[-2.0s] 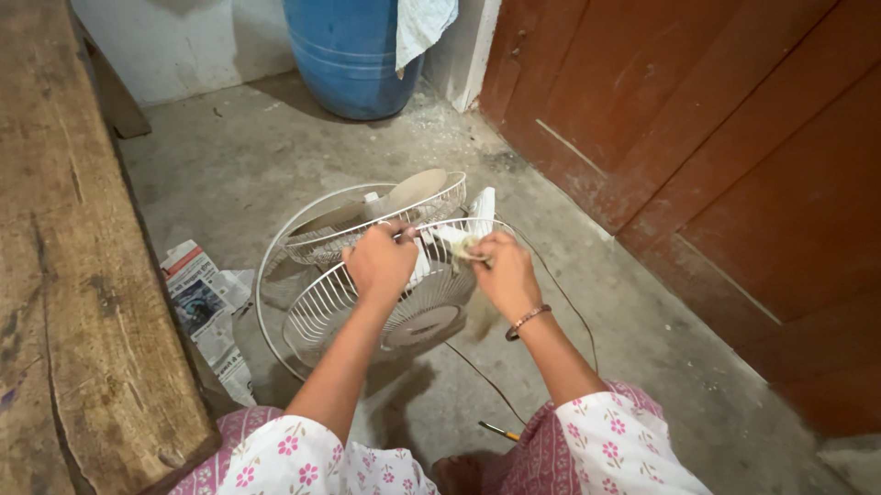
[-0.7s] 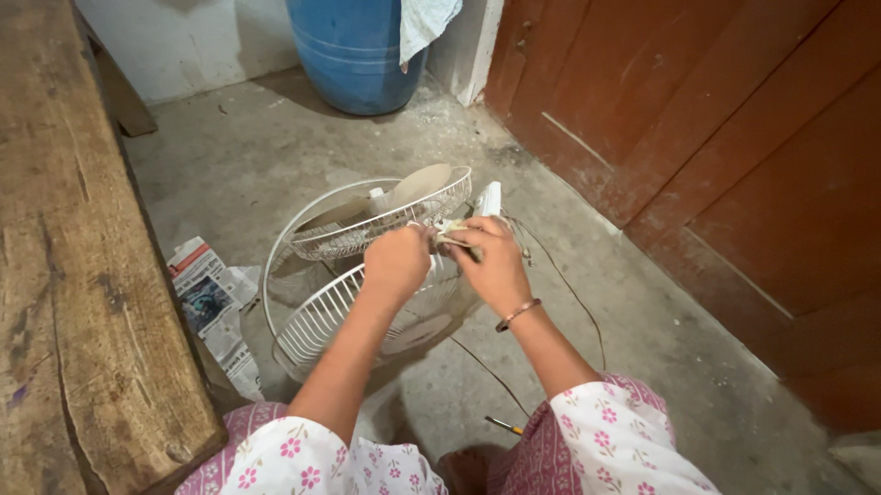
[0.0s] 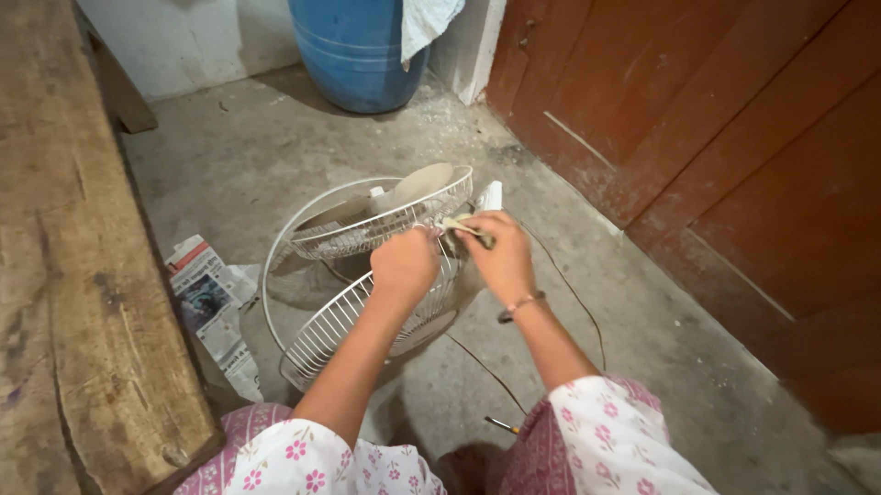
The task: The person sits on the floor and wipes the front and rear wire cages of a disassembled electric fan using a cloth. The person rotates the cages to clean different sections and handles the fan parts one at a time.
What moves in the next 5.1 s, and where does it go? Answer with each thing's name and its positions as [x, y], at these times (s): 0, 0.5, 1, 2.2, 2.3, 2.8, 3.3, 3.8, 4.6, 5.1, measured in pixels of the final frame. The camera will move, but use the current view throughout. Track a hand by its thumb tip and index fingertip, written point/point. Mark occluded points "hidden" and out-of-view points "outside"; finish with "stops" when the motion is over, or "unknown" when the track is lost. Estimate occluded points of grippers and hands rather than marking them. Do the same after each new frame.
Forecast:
white wire front fan cage: [372, 316] [386, 308] [383, 308] [377, 320] [376, 317] [415, 302] [412, 310] [412, 299] [408, 300] [405, 294]
beige cleaning cloth: [463, 232] [468, 236] [470, 279] [464, 236] [468, 261] [519, 242] [515, 229] [494, 256] [475, 230] [485, 270]
left hand: [432, 233]/[426, 243] [423, 228]/[415, 242] [425, 232]/[420, 242] [422, 240]/[424, 238] [418, 238]/[421, 239] [403, 232]/[410, 237] [424, 240]/[423, 234] [418, 232]/[418, 230] [410, 229]/[411, 228] [400, 225]/[400, 224]
right hand: [465, 237]/[466, 223] [473, 248]/[470, 235] [476, 264]/[471, 252] [465, 244]/[466, 232] [470, 252]/[470, 240] [521, 215]/[531, 206] [457, 230]/[456, 220] [483, 253]/[471, 242] [473, 233]/[474, 217] [485, 247]/[479, 233]

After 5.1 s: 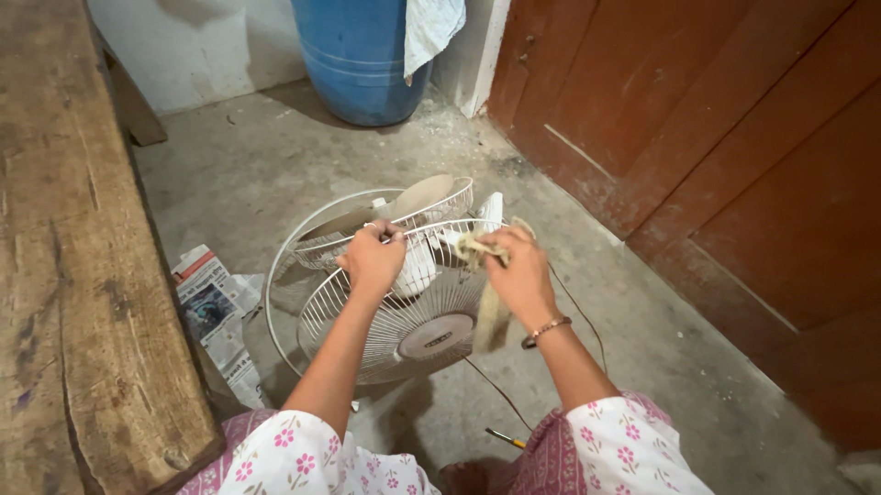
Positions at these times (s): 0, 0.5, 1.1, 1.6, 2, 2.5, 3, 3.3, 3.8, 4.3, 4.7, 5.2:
white wire front fan cage: [406, 305] [405, 304] [398, 317] [394, 319] [398, 321] [395, 314] [393, 320] [397, 316] [390, 313] [382, 315] [386, 317] [386, 325]
beige cleaning cloth: [486, 282] [477, 310] [458, 252] [465, 269] [459, 247] [461, 279] [463, 252] [477, 307] [466, 295] [465, 273] [481, 250] [478, 248]
left hand: [401, 236]/[401, 235] [395, 236]/[394, 235] [419, 242]/[415, 234] [416, 244]/[414, 244] [435, 252]/[432, 255] [417, 242]/[416, 240] [418, 243]/[416, 242] [414, 242]/[410, 241] [400, 235]/[396, 234] [444, 257]/[410, 226] [443, 279]/[413, 230] [448, 287]/[428, 237]
right hand: [485, 258]/[480, 244] [483, 279]/[473, 269] [470, 261]/[462, 243] [471, 273]/[463, 256] [465, 262]/[466, 246] [459, 280]/[460, 267] [465, 264]/[463, 248] [471, 279]/[465, 264] [477, 279]/[464, 269] [468, 269]/[460, 256] [470, 254]/[478, 239] [470, 252]/[474, 241]

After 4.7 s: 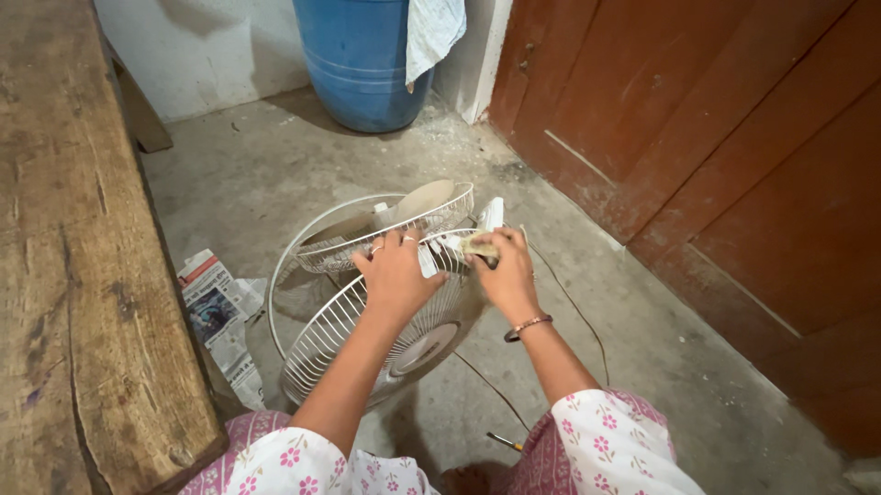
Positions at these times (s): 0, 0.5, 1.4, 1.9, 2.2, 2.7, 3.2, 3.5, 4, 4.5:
white wire front fan cage: [388, 319] [387, 327] [388, 326] [391, 326] [388, 323] [385, 324] [386, 326] [381, 327] [377, 327] [371, 334]
beige cleaning cloth: [480, 253] [478, 251] [478, 278] [472, 256] [475, 303] [472, 246] [499, 302] [474, 264] [490, 261] [494, 257]
left hand: [444, 281]/[415, 234] [448, 290]/[429, 241] [445, 296]/[427, 247] [445, 295]/[427, 248] [440, 288]/[419, 241] [436, 295]/[419, 248] [433, 294]/[417, 244] [431, 291]/[415, 241] [417, 295]/[406, 239] [431, 297]/[427, 269]
right hand: [470, 257]/[478, 243] [470, 255]/[474, 244] [485, 265]/[475, 255] [469, 262]/[470, 247] [478, 275]/[473, 264] [476, 253]/[473, 237] [493, 272]/[488, 258] [484, 268]/[474, 254] [492, 261]/[488, 246] [496, 259]/[491, 245]

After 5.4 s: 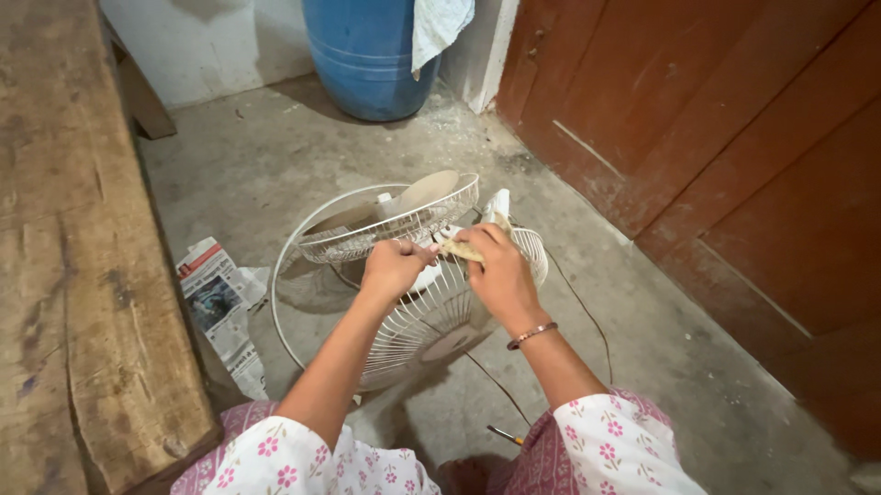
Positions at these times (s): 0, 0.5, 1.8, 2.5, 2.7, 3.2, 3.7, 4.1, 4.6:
white wire front fan cage: [434, 312] [431, 312] [415, 300] [422, 307] [425, 307] [422, 305] [415, 302] [404, 301] [413, 306]
beige cleaning cloth: [463, 250] [495, 300] [470, 302] [468, 258] [483, 312] [478, 303] [471, 289] [514, 273] [471, 269]
left hand: [435, 251]/[431, 262] [437, 244]/[429, 258] [407, 227]/[398, 236] [430, 241]/[436, 236] [431, 240]/[437, 237] [424, 237]/[430, 233] [410, 236]/[416, 229] [395, 230]/[400, 224] [398, 229]/[347, 216]
right hand: [473, 257]/[460, 238] [489, 277]/[478, 267] [473, 279]/[459, 266] [475, 258]/[461, 246] [484, 275]/[466, 263] [483, 275]/[463, 264] [477, 270]/[460, 258] [530, 232]/[528, 214] [451, 261]/[459, 249]

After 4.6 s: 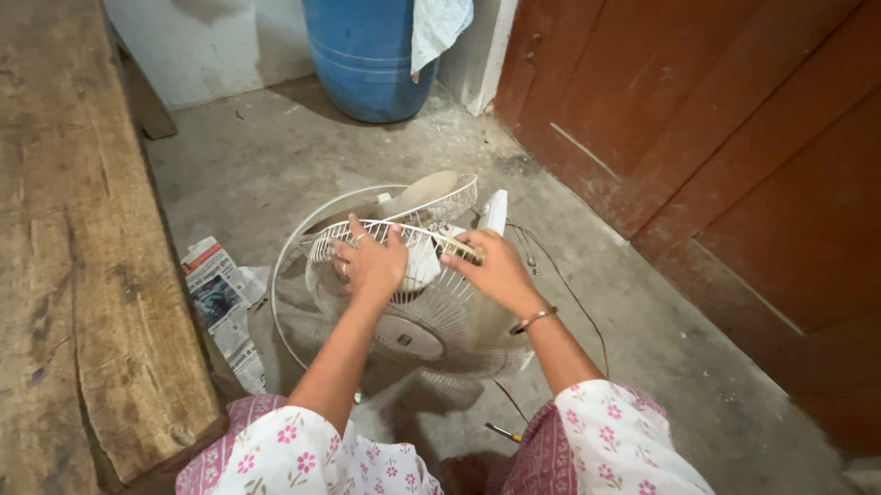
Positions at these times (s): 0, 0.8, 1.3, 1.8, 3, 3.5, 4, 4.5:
white wire front fan cage: [413, 305] [392, 361] [311, 351] [370, 248] [429, 295] stops
beige cleaning cloth: [471, 268] [503, 249] [531, 252] [522, 287] [439, 250] [424, 288] [426, 253] [399, 272]
left hand: [398, 229]/[349, 217] [355, 290]/[315, 254] [230, 317]/[164, 233] [227, 203]/[180, 155] [429, 231]/[417, 211] [434, 231]/[429, 213] [425, 228]/[416, 219] [425, 225]/[410, 218]
right hand: [451, 260]/[459, 249] [547, 205]/[528, 202] [561, 209]/[549, 203] [504, 249]/[516, 256] [480, 222]/[476, 218] [427, 271]/[432, 261] [417, 246]/[421, 236] [390, 273]/[400, 250]

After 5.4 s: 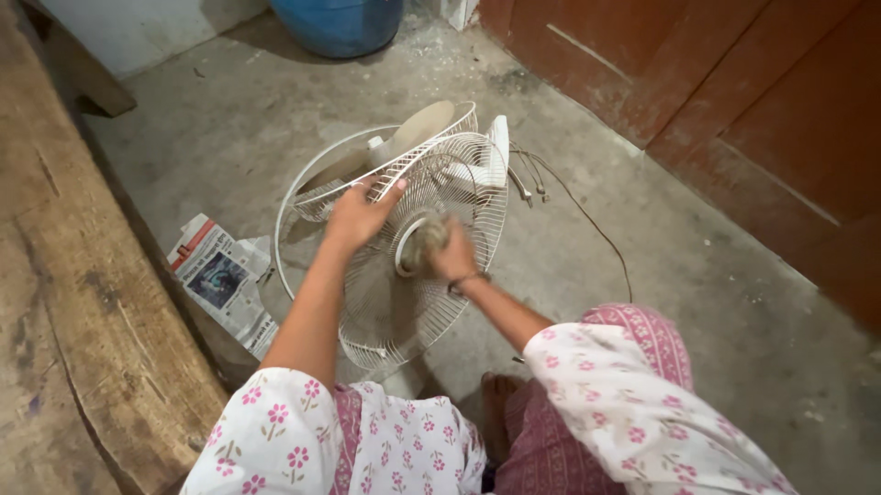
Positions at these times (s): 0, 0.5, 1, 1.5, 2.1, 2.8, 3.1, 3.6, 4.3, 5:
white wire front fan cage: [424, 250] [450, 231] [456, 224] [458, 220] [455, 224] [457, 223] [458, 230] [457, 226] stops
beige cleaning cloth: [425, 241] [403, 362] [632, 167] [586, 157] [476, 228] [532, 191] [550, 151] [672, 147] [511, 182] [416, 268]
left hand: [404, 184]/[377, 178] [411, 189]/[392, 175] [418, 192]/[400, 174] [421, 190]/[401, 171] [421, 191]/[404, 174] [422, 195]/[404, 172] [416, 216]/[409, 173] [415, 214]/[402, 169] [409, 220]/[404, 171] [418, 182]/[400, 175]
right hand: [430, 240]/[440, 226] [455, 262]/[464, 252] [558, 207]/[593, 204] [576, 191]/[607, 189] [518, 227]/[517, 223] [556, 200]/[564, 193] [551, 190]/[568, 184] [579, 168]/[586, 157] [538, 184]/[541, 177] [434, 248]/[430, 244]

